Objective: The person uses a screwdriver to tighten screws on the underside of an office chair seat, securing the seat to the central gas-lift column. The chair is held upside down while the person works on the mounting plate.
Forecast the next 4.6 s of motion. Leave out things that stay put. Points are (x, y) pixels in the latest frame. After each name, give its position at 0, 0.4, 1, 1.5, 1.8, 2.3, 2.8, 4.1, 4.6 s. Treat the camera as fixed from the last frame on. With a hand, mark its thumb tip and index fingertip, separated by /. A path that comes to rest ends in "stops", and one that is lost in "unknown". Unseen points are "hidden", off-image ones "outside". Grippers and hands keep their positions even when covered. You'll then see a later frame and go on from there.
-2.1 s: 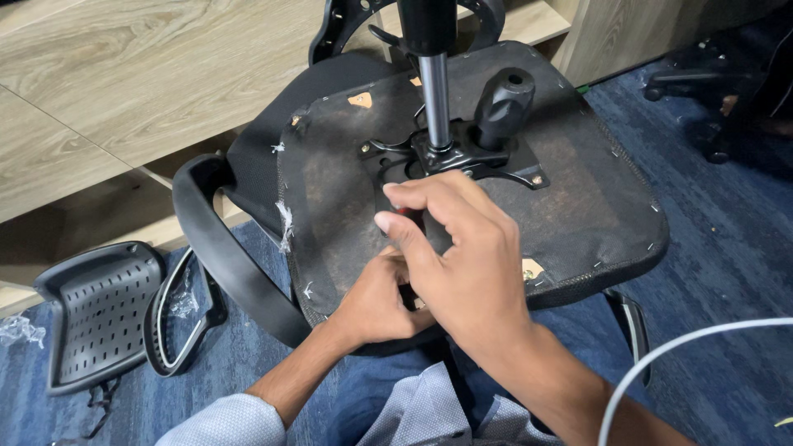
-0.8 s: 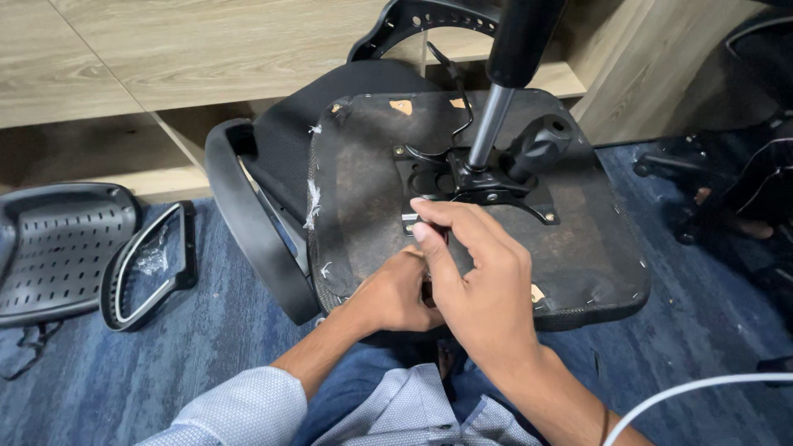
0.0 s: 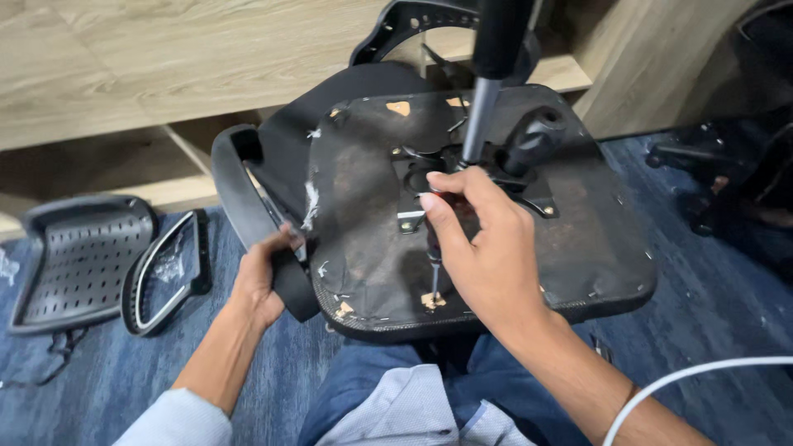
red and black screwdriver: (434, 242) (435, 236) (426, 241) (433, 238) (435, 241) (435, 242) (443, 221) (440, 191) (437, 189)
office chair seat with gas-lift column: (477, 208) (477, 208) (477, 208) (477, 208) (477, 208) (477, 208) (487, 212) (490, 204) (493, 207)
black office chair with loop armrests: (287, 151) (285, 161) (293, 155) (294, 151) (296, 151) (297, 151) (325, 146) stops
left hand: (294, 225)/(295, 222) (300, 249)/(311, 231) (292, 234)/(303, 229) (290, 228)/(301, 226) (291, 226)/(298, 225) (294, 225)/(299, 226) (432, 294)/(435, 261) (430, 291)/(428, 275) (431, 287)/(431, 274)
right hand: (428, 197)/(434, 179) (434, 186)/(442, 176) (420, 183)/(426, 173) (425, 183)/(432, 178) (426, 179)/(432, 173) (418, 179)/(430, 166) (446, 183)/(453, 165) (441, 174)/(448, 157) (444, 176)/(452, 158)

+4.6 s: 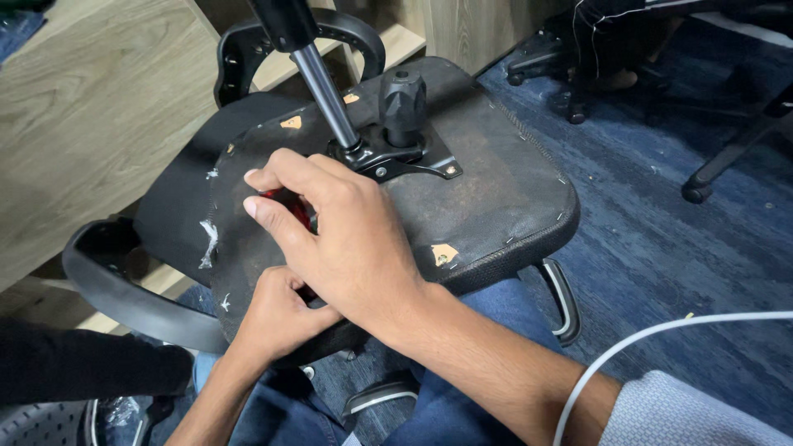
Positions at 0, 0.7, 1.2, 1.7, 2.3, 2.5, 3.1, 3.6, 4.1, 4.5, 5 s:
red and black screwdriver: (290, 211) (298, 207) (281, 217) (284, 215) (294, 210) (296, 209) (290, 212) (286, 223) (308, 234) (320, 251) (290, 239)
left hand: (343, 305)/(343, 291) (344, 303)/(339, 295) (341, 303)/(337, 271) (342, 303)/(335, 273) (342, 302)/(339, 289) (341, 305)/(334, 294) (343, 308)/(337, 300) (348, 308)/(341, 286) (345, 306)/(340, 303) (343, 315)/(344, 300) (257, 255)/(230, 240)
right hand: (253, 203)/(260, 180) (263, 201)/(271, 175) (241, 210)/(240, 187) (242, 210)/(244, 186) (258, 205)/(261, 184) (257, 205)/(264, 186) (242, 206)/(242, 183) (241, 223)/(239, 198) (265, 225)/(267, 197) (281, 219)/(282, 193) (248, 223)/(250, 198)

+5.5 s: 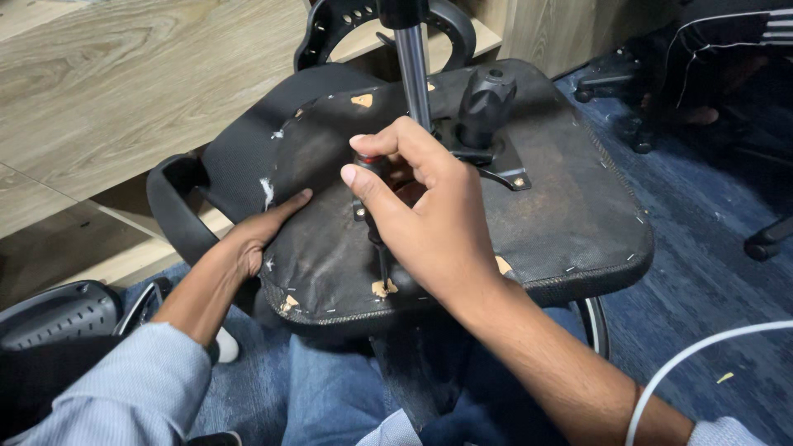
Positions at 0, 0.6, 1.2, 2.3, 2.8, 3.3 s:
red and black screwdriver: (375, 227) (407, 222) (406, 234) hidden hidden hidden
office chair seat with gas-lift column: (452, 201) (469, 215) (535, 215) (461, 202) (461, 186) (451, 222)
black office chair with loop armrests: (242, 161) (256, 176) (290, 181) stops
left hand: (310, 192)/(322, 215) (286, 211)/(291, 224) (297, 261)/(261, 229) (297, 333)/(311, 299) (259, 330)/(299, 300) (283, 348)/(326, 326)
right hand: (348, 175)/(359, 156) (391, 169)/(401, 149) (382, 196)/(391, 171) (582, 153)/(568, 170) (568, 133)/(559, 155) (565, 163)/(555, 194)

